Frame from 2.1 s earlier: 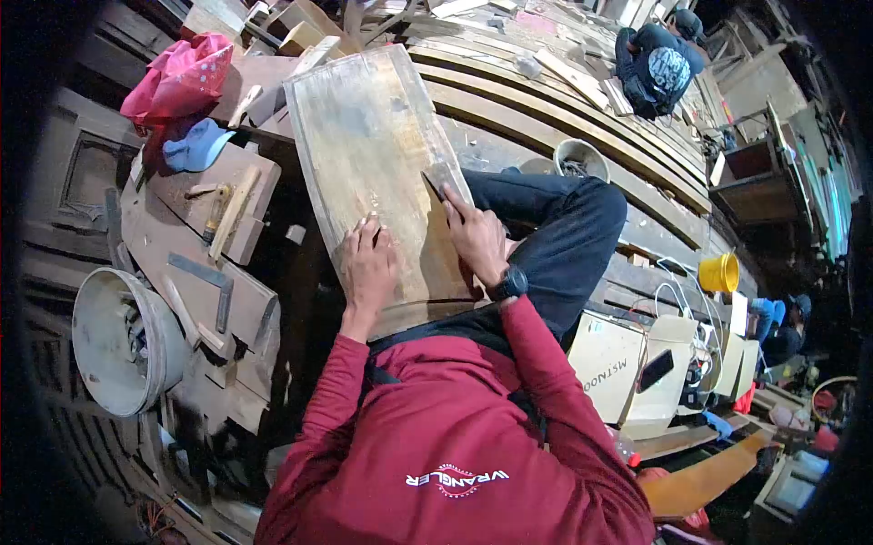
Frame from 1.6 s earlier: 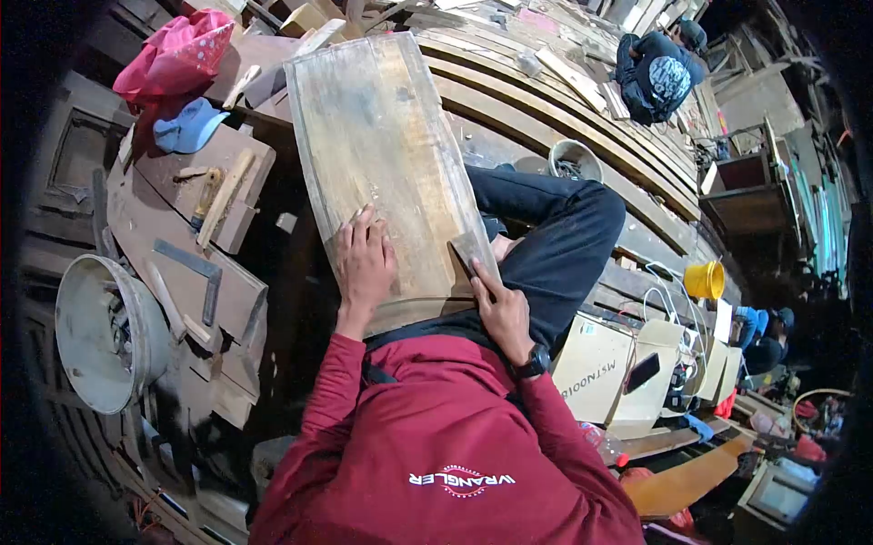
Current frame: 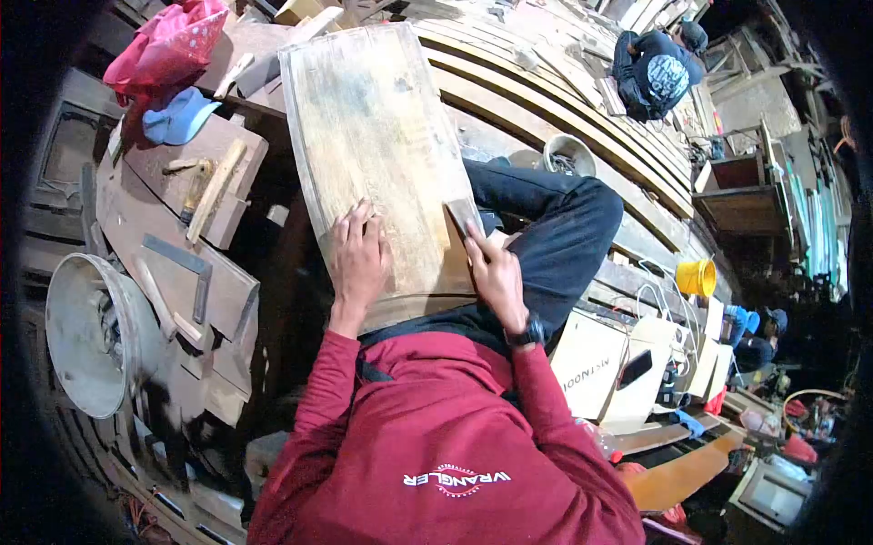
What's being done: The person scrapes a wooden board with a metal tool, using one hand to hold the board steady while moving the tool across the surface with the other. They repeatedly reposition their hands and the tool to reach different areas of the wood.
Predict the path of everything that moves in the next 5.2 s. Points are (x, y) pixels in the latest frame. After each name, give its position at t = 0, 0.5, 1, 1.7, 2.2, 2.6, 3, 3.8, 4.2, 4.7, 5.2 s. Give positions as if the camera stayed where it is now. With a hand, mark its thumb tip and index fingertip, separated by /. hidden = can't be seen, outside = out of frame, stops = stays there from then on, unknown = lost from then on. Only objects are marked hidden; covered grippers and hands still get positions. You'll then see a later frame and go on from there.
rectangular wooden panel: (379, 166) (381, 169) (387, 169) (381, 166) (381, 166) (388, 171) (382, 174) (362, 197) (374, 209) (380, 194) (380, 197)
flat metal scraper blade: (465, 221) (447, 163) (465, 217) (462, 226) (455, 182) (495, 206) (484, 208) (489, 173) (478, 210) (516, 144) (510, 153)
left hand: (379, 235)/(375, 217) (379, 233)/(378, 220) (384, 237)/(382, 221) (387, 239)/(384, 222) (385, 237)/(383, 225) (360, 234)/(346, 218) (341, 229)/(324, 223) (292, 214)/(291, 213) (289, 222)/(290, 217) (264, 166)/(294, 166) (259, 177)/(290, 173)
right hand: (469, 241)/(469, 221) (455, 182)/(452, 172) (466, 239)/(467, 216) (466, 249)/(466, 227) (459, 204)/(458, 185) (497, 227)/(503, 221) (491, 229)/(495, 219) (504, 209)/(494, 189) (487, 235)/(485, 220) (531, 181)/(520, 170) (522, 187)/(511, 173)

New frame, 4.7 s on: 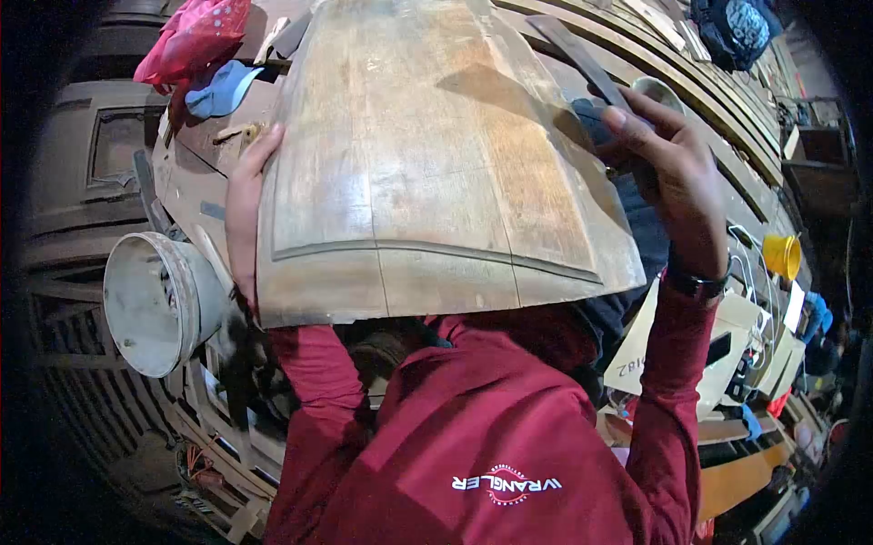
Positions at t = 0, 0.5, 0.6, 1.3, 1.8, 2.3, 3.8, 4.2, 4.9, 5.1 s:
rectangular wooden panel: (423, 136) (427, 139) (425, 147) (444, 136) (437, 122) stops
flat metal scraper blade: (580, 65) (574, 76) (568, 89) (561, 168) (544, 184) (523, 102) (514, 140) (512, 146) (485, 168) (483, 176)
left hand: (281, 122)/(320, 117) (281, 134)/(320, 124) (293, 146)/(326, 136) (361, 195)/(372, 187) (374, 190)/(361, 186) (383, 189)/(364, 186) (383, 188)/(367, 184) (384, 188)/(375, 185) (384, 188)/(377, 187) (356, 193)/(356, 191)
right hand: (603, 111)/(590, 100) (591, 119)/(580, 104) (584, 137)/(580, 121) (566, 198)/(575, 182) (551, 217)/(566, 184) (532, 157)/(527, 125) (523, 162)/(520, 146) (526, 179)/(521, 150) (511, 214)/(496, 182) (504, 226)/(490, 191)

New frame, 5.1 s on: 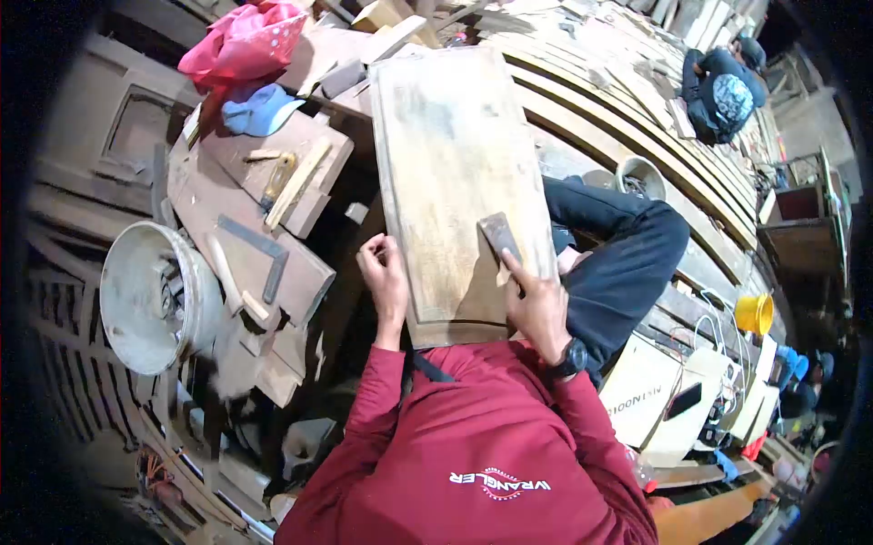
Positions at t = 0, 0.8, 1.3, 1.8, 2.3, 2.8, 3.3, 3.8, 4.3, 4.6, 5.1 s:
flat metal scraper blade: (501, 240) (500, 240) (491, 240) (483, 211) (483, 212) (490, 235) (495, 247) (488, 193) (487, 197) (494, 239) (484, 203)
left hand: (387, 239)/(383, 237) (432, 233)/(421, 213) stops
right hand: (514, 283)/(505, 253) (504, 279)/(502, 250) (496, 284)/(493, 251) (490, 259)/(488, 224) (492, 259)/(487, 221) (496, 280)/(495, 240) (500, 297)/(499, 257) (493, 245)/(492, 204) (494, 254)/(493, 210) (499, 289)/(498, 245) (493, 259)/(491, 213)

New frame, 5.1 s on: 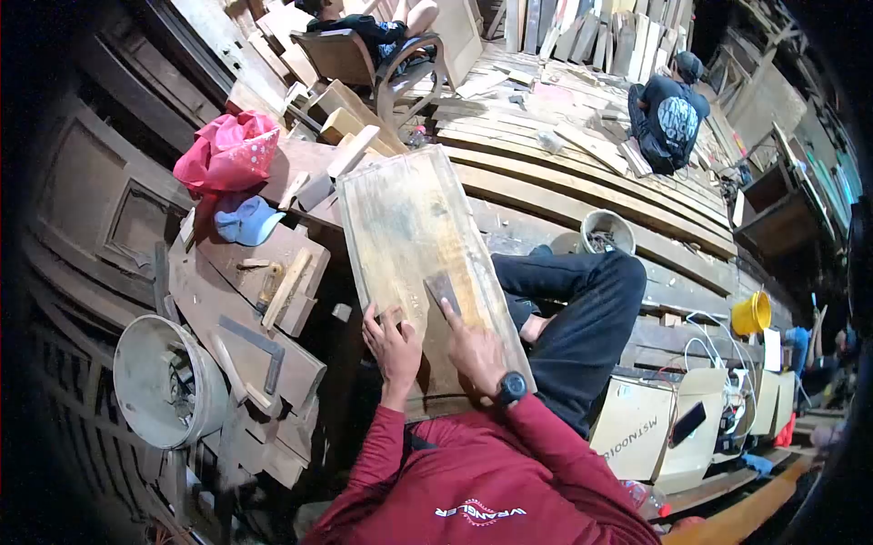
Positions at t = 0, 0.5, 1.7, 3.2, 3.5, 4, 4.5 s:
flat metal scraper blade: (442, 293) (436, 275) (436, 267) (434, 273) (460, 335) (447, 319) (420, 264)
right hand: (457, 339)/(448, 300) (448, 317)/(442, 282) (443, 300)/(441, 273) (447, 314)/(440, 281) (469, 371)/(462, 338) (456, 356)/(452, 327) (430, 304)/(424, 271)

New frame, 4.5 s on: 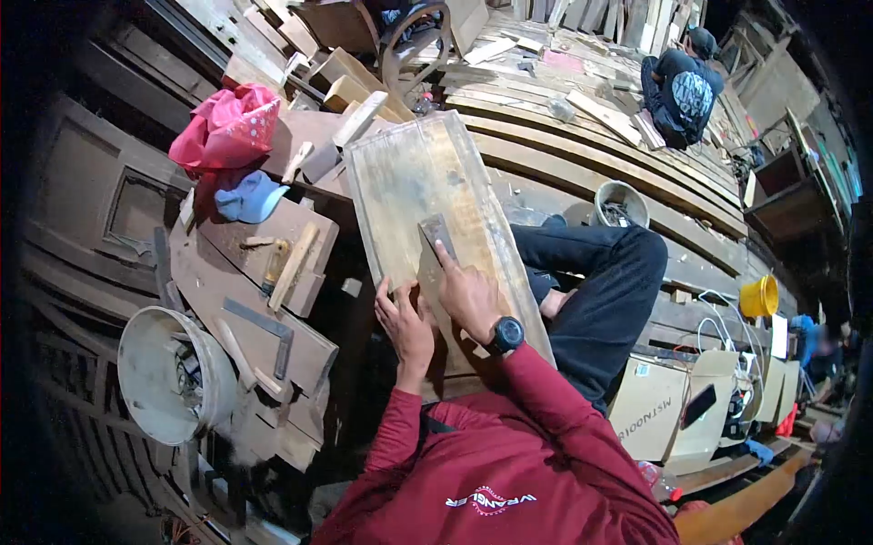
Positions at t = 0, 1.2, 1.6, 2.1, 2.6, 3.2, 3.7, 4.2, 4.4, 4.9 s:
flat metal scraper blade: (438, 237) (450, 262) (468, 301) (449, 259) (461, 273) (470, 277) (481, 315) (465, 291) (471, 299) (474, 294)
right hand: (449, 280)/(442, 244) (463, 306)/(457, 266) (477, 345)/(471, 305) (460, 308)/(457, 265) (469, 323)/(467, 279) (482, 322)/(476, 284) (490, 353)/(482, 320) (477, 335)/(471, 296) (481, 343)/(474, 304) (480, 334)/(477, 296)

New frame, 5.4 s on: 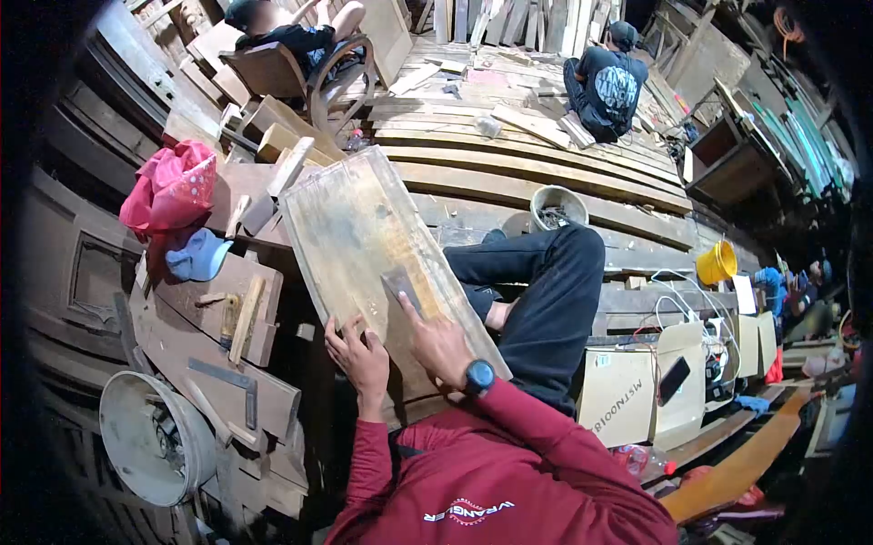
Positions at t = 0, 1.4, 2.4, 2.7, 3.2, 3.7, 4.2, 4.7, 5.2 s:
flat metal scraper blade: (400, 287) (406, 280) (395, 285) (393, 288) (372, 252) (376, 265) (388, 293) (384, 292) (359, 239)
right hand: (417, 334)/(408, 294) (418, 314)/(412, 288) (412, 320)/(403, 292) (410, 323)/(399, 294) (388, 286)/(377, 258) (391, 297)/(379, 267) (402, 322)/(391, 295) (397, 321)/(386, 289) (373, 274)/(362, 242)

